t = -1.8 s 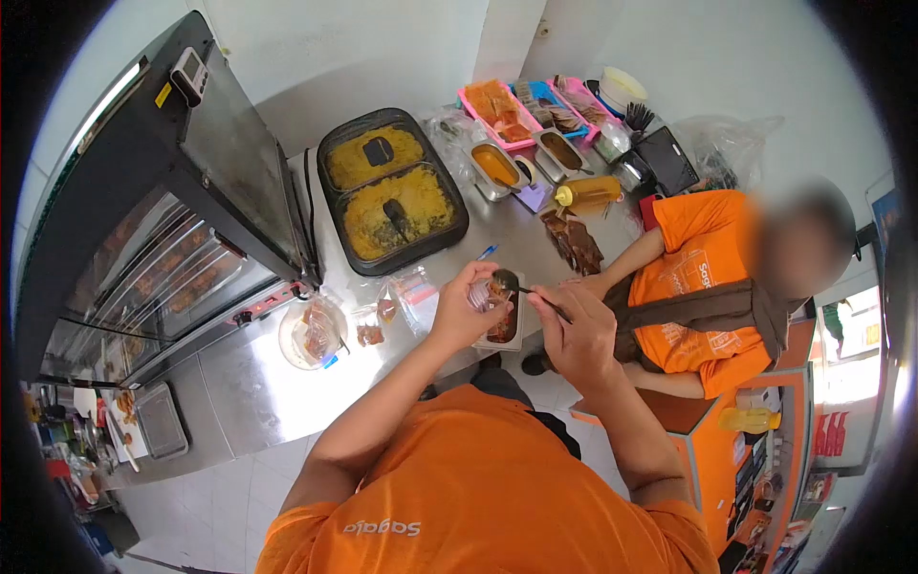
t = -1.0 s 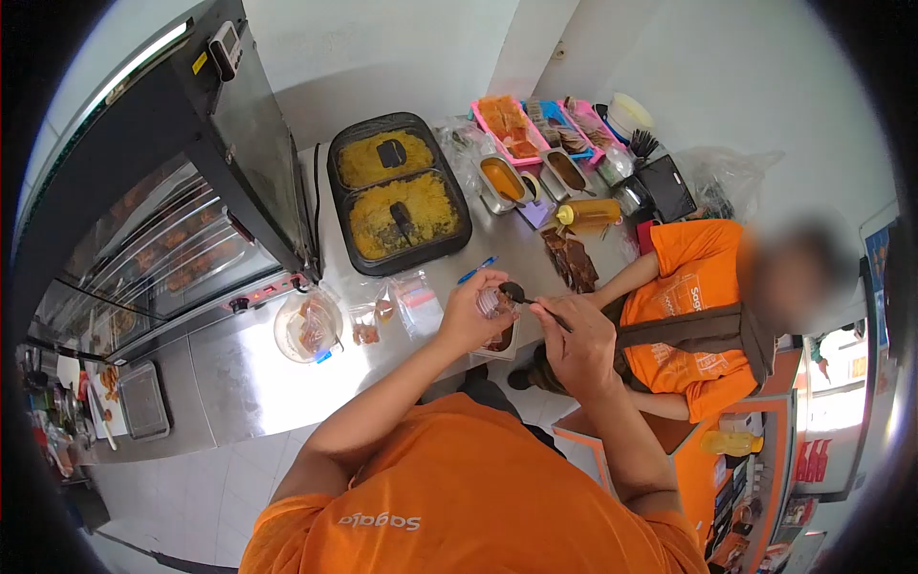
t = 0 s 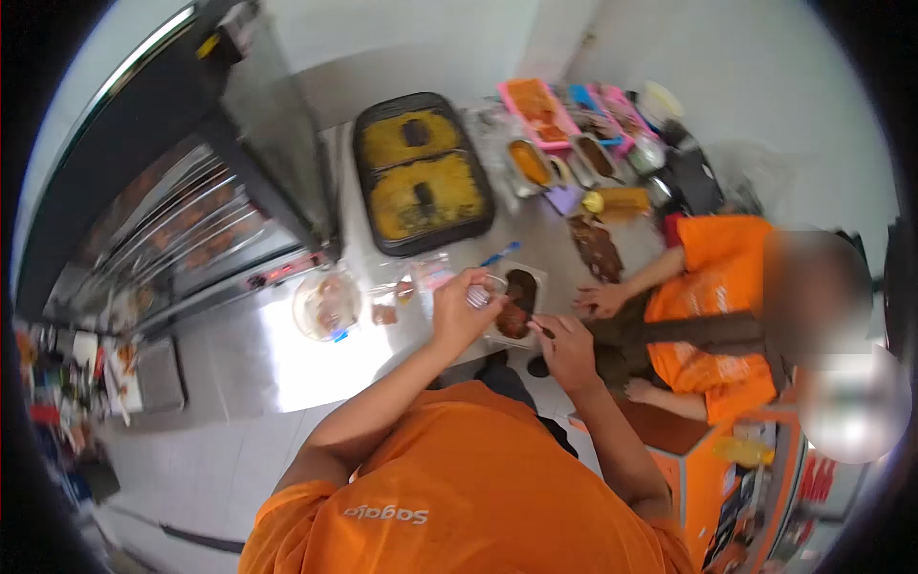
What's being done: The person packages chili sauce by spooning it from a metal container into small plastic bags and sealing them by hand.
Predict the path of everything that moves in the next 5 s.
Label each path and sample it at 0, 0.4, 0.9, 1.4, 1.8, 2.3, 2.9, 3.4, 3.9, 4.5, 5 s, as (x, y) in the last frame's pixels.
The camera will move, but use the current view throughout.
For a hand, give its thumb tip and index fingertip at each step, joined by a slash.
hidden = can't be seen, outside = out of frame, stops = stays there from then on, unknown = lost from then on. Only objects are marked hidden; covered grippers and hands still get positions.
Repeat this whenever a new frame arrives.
black long-handled spoon: (534, 323) (538, 309) (529, 274) (529, 274) (529, 274) (529, 274) (517, 286) (534, 297) (533, 326) (550, 325) (561, 308)
small clear plastic funnel: (482, 293) (315, 311) (457, 352) (443, 333) (449, 351) (472, 352) (443, 335) (435, 336) (436, 345) (457, 341) (473, 309)
small clear plastic bag: (476, 298) (321, 305) (331, 303) stops
small clear plastic bag: hidden hidden (482, 347) (508, 326) (465, 360) (467, 362) (442, 346) (438, 362) (438, 370) (453, 369) (467, 316)
left hand: (501, 298)/(486, 273) (327, 309)/(310, 297) (453, 335)/(470, 333) (471, 339)/(459, 332) (473, 350)/(469, 350) (482, 355)/(478, 349) (469, 338)/(457, 335) (459, 342)/(449, 337) (459, 349)/(450, 344) (472, 352)/(466, 336) (480, 328)/(487, 293)
right hand: (546, 334)/(539, 318) (542, 308)/(540, 309) (486, 358)/(490, 330) (523, 329)/(525, 325) (475, 349)/(474, 354) (480, 347)/(487, 353) (509, 290)/(516, 291) (528, 301)/(528, 301) (524, 326)/(523, 333) (565, 316)/(553, 321) (581, 298)/(568, 306)

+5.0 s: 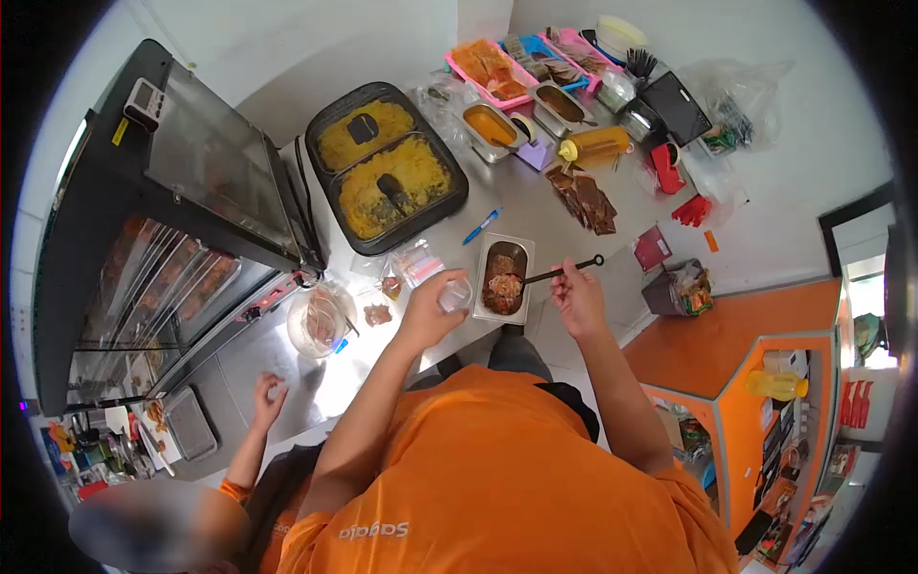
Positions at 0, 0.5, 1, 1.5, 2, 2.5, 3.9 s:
black long-handled spoon: (548, 274) (538, 253) (510, 263) (515, 261) (559, 228) (566, 226) (526, 246)
small clear plastic funnel: (453, 296) (476, 289) (471, 278) (467, 272) (489, 261) (484, 286) (475, 344)
small clear plastic bag: (450, 303) (471, 295) (469, 283) (467, 278) (480, 270) (471, 297) (399, 281)
left hand: (465, 313)/(464, 275) (494, 307)/(493, 264) (498, 291)/(486, 254) (490, 281)/(475, 243) (514, 264)/(490, 232) (506, 283)/(477, 261) (479, 336)/(477, 341)
right hand: (568, 258)/(556, 270) (538, 236)/(535, 254) (504, 259)/(508, 262) (509, 263)/(508, 262) (543, 236)/(542, 228) (549, 231)/(546, 229) (554, 248)/(555, 247)

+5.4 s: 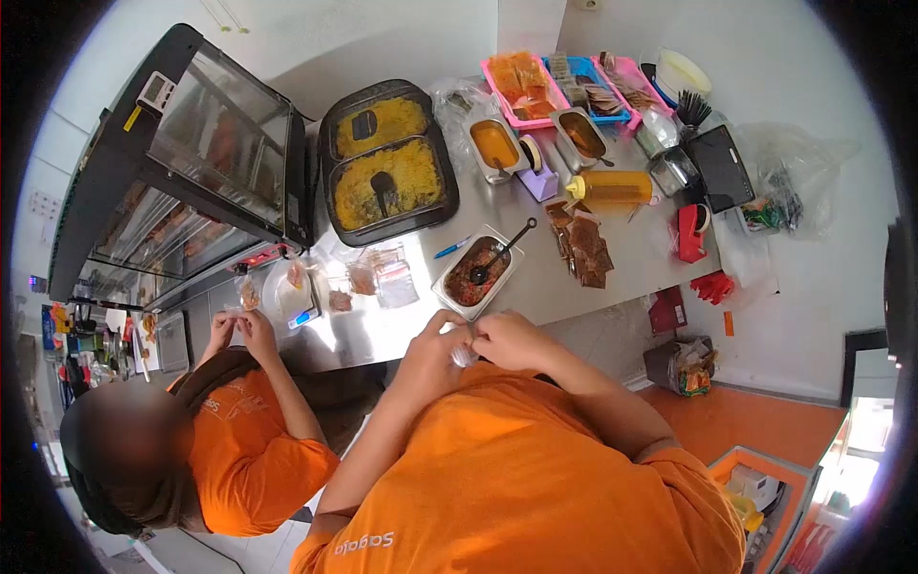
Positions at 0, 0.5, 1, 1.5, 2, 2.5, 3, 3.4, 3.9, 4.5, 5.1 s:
black long-handled spoon: (502, 251) (497, 250) (477, 275) (479, 285) (516, 268) (487, 280) (502, 274) (522, 270) (523, 269) (509, 253) (478, 268)
small clear plastic funnel: (460, 352) (413, 349) (438, 328) (438, 327) (424, 328) (428, 317) (435, 322) (430, 321) (432, 316) (449, 292) (457, 283)
small clear plastic bag: (462, 342) (415, 355) (438, 334) (442, 334) (430, 343) (428, 326) (433, 331) (428, 328) (429, 325) (440, 301) (440, 296)
left hand: (477, 353)/(469, 346) (438, 349)/(430, 351) (454, 328)/(443, 327) (455, 331)/(443, 327) (446, 326)/(436, 325) (445, 329)/(430, 303) (451, 334)/(437, 307) (445, 336)/(434, 311) (445, 328)/(436, 299) (464, 305)/(456, 274) (480, 295)/(465, 260)
right hand: (473, 339)/(481, 336) (503, 234)/(506, 234) (472, 284)/(469, 281) (473, 289)/(470, 290) (534, 256)/(525, 264) (481, 280)/(480, 281) (513, 260)/(505, 269) (544, 257)/(533, 265) (545, 255)/(534, 263) (519, 239)/(512, 248) (463, 279)/(464, 270)

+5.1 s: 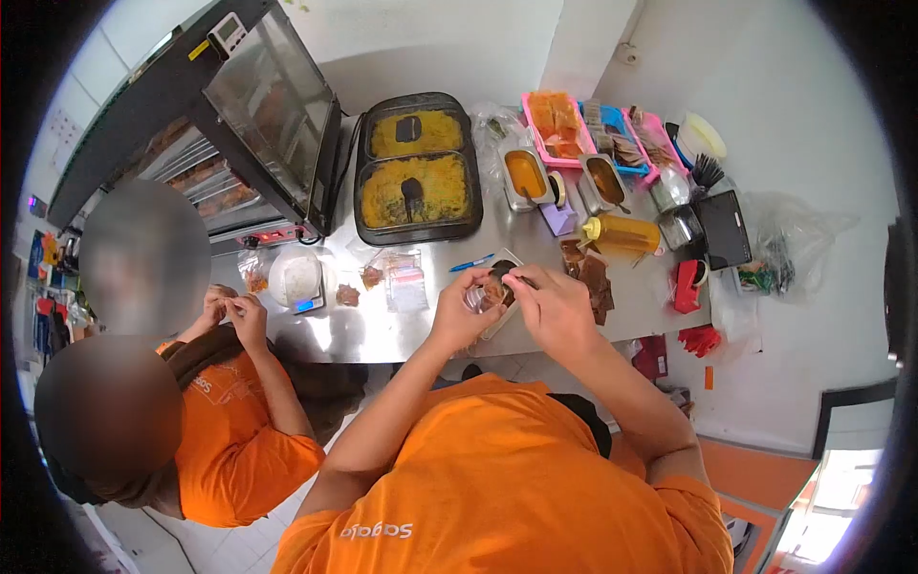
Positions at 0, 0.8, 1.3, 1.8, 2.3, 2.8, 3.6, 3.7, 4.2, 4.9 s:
black long-handled spoon: (521, 278) (530, 272) (515, 276) (515, 276) (515, 276) (515, 276) (492, 308) (490, 317) (509, 296) (498, 314)
small clear plastic funnel: (482, 294) (427, 297) (449, 341) (461, 339) (468, 348) (479, 360) (421, 346) (420, 346) (436, 350) (468, 360)
small clear plastic bag: (475, 300) (415, 305) (383, 271) stops
small clear plastic bag: hidden hidden (441, 363) (491, 321) (483, 336) (484, 366) (434, 361) (433, 362) (442, 361) (471, 367)
left hand: (503, 309)/(493, 274) (448, 302)/(432, 274) (448, 323)/(459, 320) (483, 329)/(474, 330) (481, 335)/(478, 342) (488, 360)/(478, 353) (442, 346)/(434, 349) (442, 345)/(433, 347) (457, 353)/(448, 351) (490, 365)/(478, 364)
right hand: (509, 285)/(510, 277) (534, 273)/(535, 275) (506, 315)/(518, 306) (509, 319)/(510, 315) (483, 341)/(488, 345) (489, 346)/(497, 356) (489, 312)/(486, 304) (493, 333)/(484, 325) (514, 299)/(510, 293) (493, 314)/(491, 313)

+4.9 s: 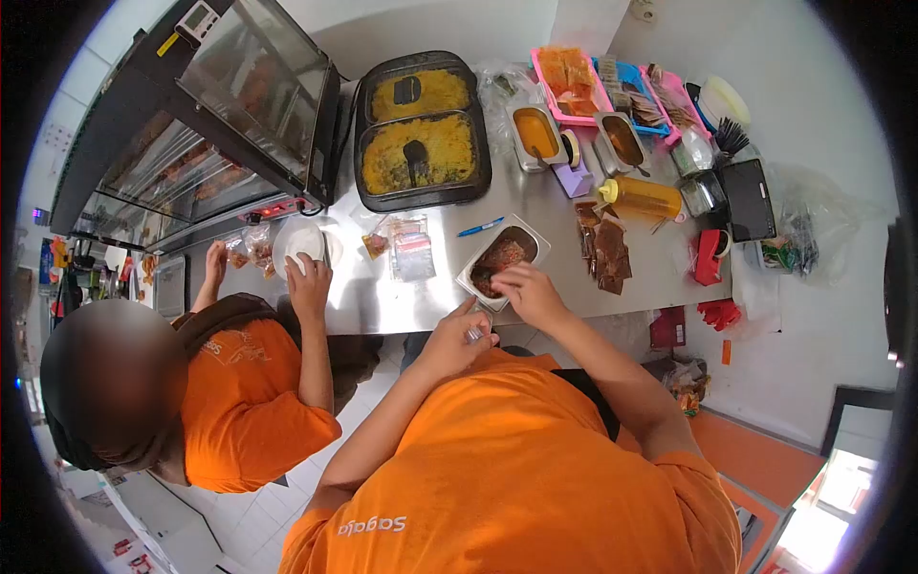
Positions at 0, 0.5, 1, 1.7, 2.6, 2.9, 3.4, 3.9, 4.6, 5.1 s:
black long-handled spoon: (505, 284) (542, 269) (548, 260) (541, 239) (539, 231) (521, 256) (521, 240) (521, 240) (521, 240) (514, 241)
small clear plastic funnel: (472, 334) (465, 326) (454, 295) (487, 266) (453, 261) (389, 263) (464, 311) (464, 331) (478, 330) (431, 325)
small clear plastic bag: (475, 342) (468, 334) (452, 304) (482, 273) (445, 269) (386, 272) (386, 263) (386, 263) hidden hidden
small clear plastic bag: hidden hidden hidden hidden hidden hidden (486, 312) (484, 305) (490, 332) (436, 332)
left hand: (495, 340)/(482, 338) (487, 332)/(474, 328) (466, 312)/(459, 276) (501, 277)/(495, 242) (468, 267)/(452, 235) (401, 266)/(377, 246) (488, 313)/(488, 302) (492, 321)/(488, 320) (485, 344)/(484, 336) (459, 331)/(445, 329)
right hand: (500, 284)/(497, 283) (560, 257)/(547, 264) (572, 249)/(560, 257) (532, 240)/(539, 246) (542, 226)/(543, 228) (522, 248)/(523, 253) (494, 315)/(494, 301) (493, 323)/(499, 321) (491, 320)/(505, 333) (504, 234)/(510, 234)

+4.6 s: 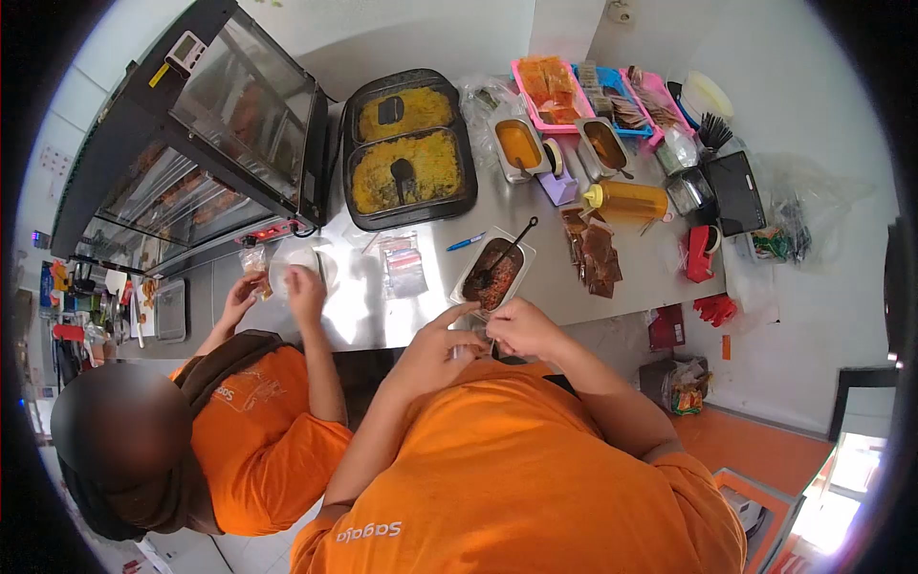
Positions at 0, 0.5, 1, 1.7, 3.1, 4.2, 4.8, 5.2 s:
black long-handled spoon: (509, 248) (500, 252) (497, 281) (501, 291) (525, 276) (548, 274) (546, 262) (545, 245)
small clear plastic funnel: (466, 340) (422, 337) (445, 337) (459, 339) (467, 325) (451, 305) (465, 281) (486, 276)
small clear plastic bag: (479, 342) (428, 345) (450, 349) (464, 350) (470, 352) (447, 313) (460, 288) (479, 283)
left hand: (474, 353)/(473, 346) (450, 343)/(436, 341) (468, 341)/(454, 343) (481, 345)/(466, 342) (489, 326)/(479, 328) (462, 321)/(458, 290) (466, 295)/(470, 265) (492, 293)/(498, 261)
right hand: (480, 330)/(495, 342) (491, 246)/(496, 246) (498, 288)/(497, 283) (495, 294)/(495, 297) (519, 272)/(512, 281) (571, 267)/(562, 274) (572, 247)/(562, 256) (551, 225)/(551, 243)

